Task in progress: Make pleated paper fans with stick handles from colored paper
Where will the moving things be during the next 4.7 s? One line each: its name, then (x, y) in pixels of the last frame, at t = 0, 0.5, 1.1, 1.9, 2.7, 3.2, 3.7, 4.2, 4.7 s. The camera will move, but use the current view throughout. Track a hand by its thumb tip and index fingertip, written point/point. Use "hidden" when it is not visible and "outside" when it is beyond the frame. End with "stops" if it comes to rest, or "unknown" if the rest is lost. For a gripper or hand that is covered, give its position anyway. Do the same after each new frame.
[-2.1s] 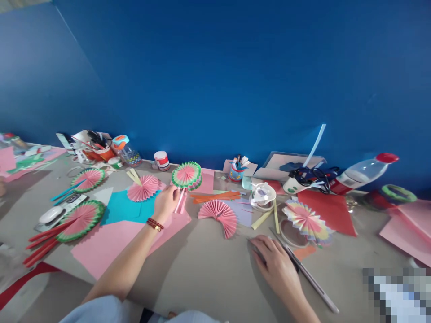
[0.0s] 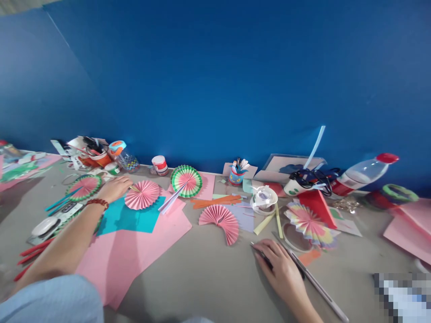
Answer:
pink, yellow and lilac round fan: (143, 195) (158, 168) (183, 180) (230, 216) (231, 217) (236, 227) (239, 237) (233, 230) (233, 236)
yellow paper stick handle: hidden (131, 195) (161, 217) hidden (213, 268) (223, 290) (236, 307) (243, 287) (249, 294)
yellow paper stick handle: hidden (127, 193) (157, 215) (213, 245) (208, 264) (220, 283) (222, 303) (222, 279) (234, 287)
left hand: (129, 182)/(130, 184) (138, 181)/(137, 186) (168, 200)/(166, 205) (215, 242)/(219, 257) (215, 253)/(221, 256) (229, 267)/(229, 262) (233, 264)/(234, 245) (226, 245)/(228, 240) (228, 252)/(232, 245)
right hand: (259, 253)/(254, 247) (258, 254)/(254, 247) (253, 253)/(248, 240) (239, 225)/(237, 218) (242, 226)/(239, 223) (248, 235)/(245, 232) (248, 250)/(243, 239) (245, 259)/(239, 240) (244, 262)/(239, 247)

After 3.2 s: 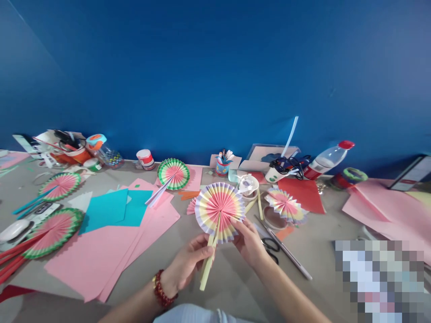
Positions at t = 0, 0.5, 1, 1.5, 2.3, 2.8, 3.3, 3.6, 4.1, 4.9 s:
pink, yellow and lilac round fan: (220, 212) (222, 220) (216, 215) (216, 220) (221, 225) (220, 225) (219, 224) (220, 224) (218, 223) (230, 228)
yellow paper stick handle: (207, 267) (218, 280) (225, 263) (230, 268) (238, 285) (246, 287) (240, 283) (238, 282) (242, 290) (276, 289)
yellow paper stick handle: (205, 262) (206, 278) (207, 259) (217, 264) (229, 277) (237, 286) (234, 286) (232, 286) (229, 285) (227, 278)
left hand: (214, 248)/(214, 244) (217, 244)/(218, 228) (210, 229)/(213, 224) (212, 234)/(217, 228) (219, 245)/(215, 239) (216, 244)/(215, 238) (219, 246)/(217, 240) (222, 247)/(218, 250) (218, 246)/(212, 255) (222, 242)/(216, 210)
right hand: (230, 218)/(228, 216) (230, 231)/(227, 223) (227, 239)/(223, 224) (227, 241)/(223, 230) (227, 253)/(228, 238) (226, 255)/(227, 238) (225, 254)/(225, 240) (226, 253)/(226, 240) (225, 255)/(224, 237) (255, 252)/(245, 228)

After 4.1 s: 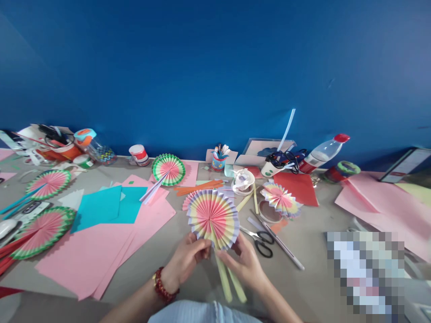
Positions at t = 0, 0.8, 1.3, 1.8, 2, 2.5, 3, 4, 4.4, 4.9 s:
pink, yellow and lilac round fan: (213, 218) (224, 223) (230, 223) (218, 240) (214, 243) (210, 239) (219, 245) (217, 231) (211, 232) (208, 228)
yellow paper stick handle: (236, 284) (270, 282) (263, 237) (243, 220) (232, 222) (216, 217) (215, 231) (212, 268) (222, 279) (229, 256)
yellow paper stick handle: (224, 279) (221, 272) (214, 258) (209, 246) (200, 280) (216, 269) hidden hidden hidden hidden
left hand: (212, 241)/(207, 250) (217, 237)/(211, 206) (214, 236)/(213, 232) (204, 252)/(202, 253) (212, 258)/(211, 249) (211, 244)/(220, 236) (215, 252)/(219, 233) (221, 256)/(223, 228) (212, 233)/(217, 223) (208, 231)/(211, 223)
right hand: (219, 250)/(219, 232) (249, 247)/(240, 223) (239, 233)/(253, 210) (230, 234)/(230, 212) (222, 237)/(220, 221) (219, 238)/(217, 228) (220, 246)/(222, 245) (220, 230)/(217, 229) (213, 237)/(212, 237) (216, 230)/(215, 234)

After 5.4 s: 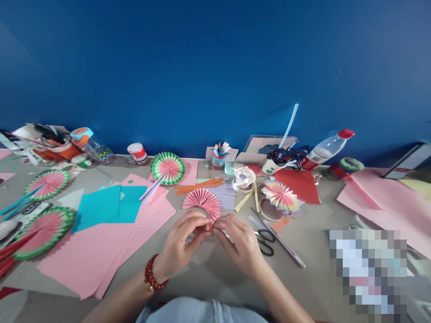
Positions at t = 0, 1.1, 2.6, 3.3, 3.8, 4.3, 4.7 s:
yellow paper stick handle: hidden (234, 263) (230, 263) (212, 254) (226, 269) (224, 271) (235, 265)
left hand: (206, 232)/(212, 225) (210, 235)/(214, 229) (203, 227)/(207, 222) (196, 216)/(199, 212) (209, 233)/(203, 215) (208, 231)/(206, 213) (210, 232)/(212, 215)
right hand: (216, 231)/(213, 232) (219, 236)/(215, 235) (220, 236)/(215, 234) (230, 238)/(228, 240) (226, 229)/(226, 229) (222, 230)/(224, 230) (229, 217)/(232, 216)

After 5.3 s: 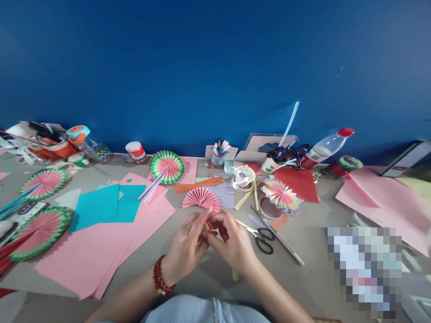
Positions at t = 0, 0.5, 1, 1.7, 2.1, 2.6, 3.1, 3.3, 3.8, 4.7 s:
pink, yellow and lilac round fan: (207, 229) (207, 234) (214, 242) (208, 251) (208, 250) (206, 243) (203, 241) (204, 238) (204, 236) (202, 232)
yellow paper stick handle: (234, 272) (242, 270) (244, 279) hidden hidden hidden hidden (229, 279) (229, 277) (228, 274)
yellow paper stick handle: hidden (200, 275) (206, 277) (208, 273) (207, 273) (202, 269) (198, 269) stops
left hand: (208, 234)/(211, 208) (210, 234)/(217, 224) (217, 244)/(224, 234) (216, 233)/(219, 240) (215, 230)/(219, 236) (211, 234)/(217, 233) (204, 226)/(210, 225) (205, 227)/(208, 225) (203, 219)/(205, 221) (209, 223)/(208, 217)
right hand: (207, 233)/(209, 226) (221, 233)/(213, 230) (226, 241)/(222, 244) (224, 243)/(218, 243) (226, 243)/(219, 242) (223, 239)/(216, 239) (219, 242)/(216, 239) (215, 240)/(217, 237) (222, 249)/(217, 252) (216, 231)/(217, 225)

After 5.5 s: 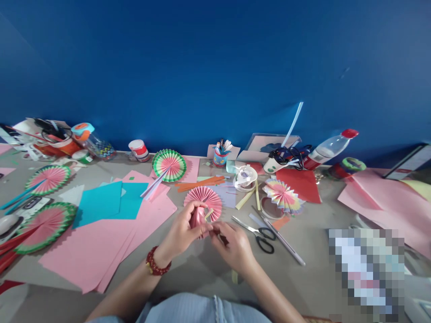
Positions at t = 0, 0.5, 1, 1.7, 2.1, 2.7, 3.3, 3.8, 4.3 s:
pink, yellow and lilac round fan: (199, 220) (200, 227) (200, 225) (191, 218) (175, 206) (192, 218) (198, 224) (196, 226) (203, 230)
yellow paper stick handle: (235, 275) (242, 275) (248, 275) (269, 276) (271, 277) (317, 238) (262, 187) stops
yellow paper stick handle: (208, 216) (208, 222) (208, 225) (214, 229) (228, 223) (281, 182) (259, 191) stops
jagged-edged pastel pleated fan: (282, 194) (282, 194) (282, 194) (282, 194) (282, 194) (282, 194) (282, 194) (289, 191) (267, 211)
left hand: (210, 223)/(206, 208) (209, 235)/(211, 207) (211, 234)/(213, 208) (200, 227)/(207, 214) (183, 205)/(180, 197) (198, 221)/(204, 206) (206, 225)/(212, 208) (201, 213)/(210, 208) (206, 214)/(212, 209)
right hand: (215, 232)/(210, 235) (219, 236)/(216, 238) (219, 236)/(216, 239) (231, 235)/(229, 239) (239, 231)/(238, 236) (284, 188)/(280, 182) (275, 175)/(280, 158) (302, 194)/(298, 183) (283, 224)/(276, 210)

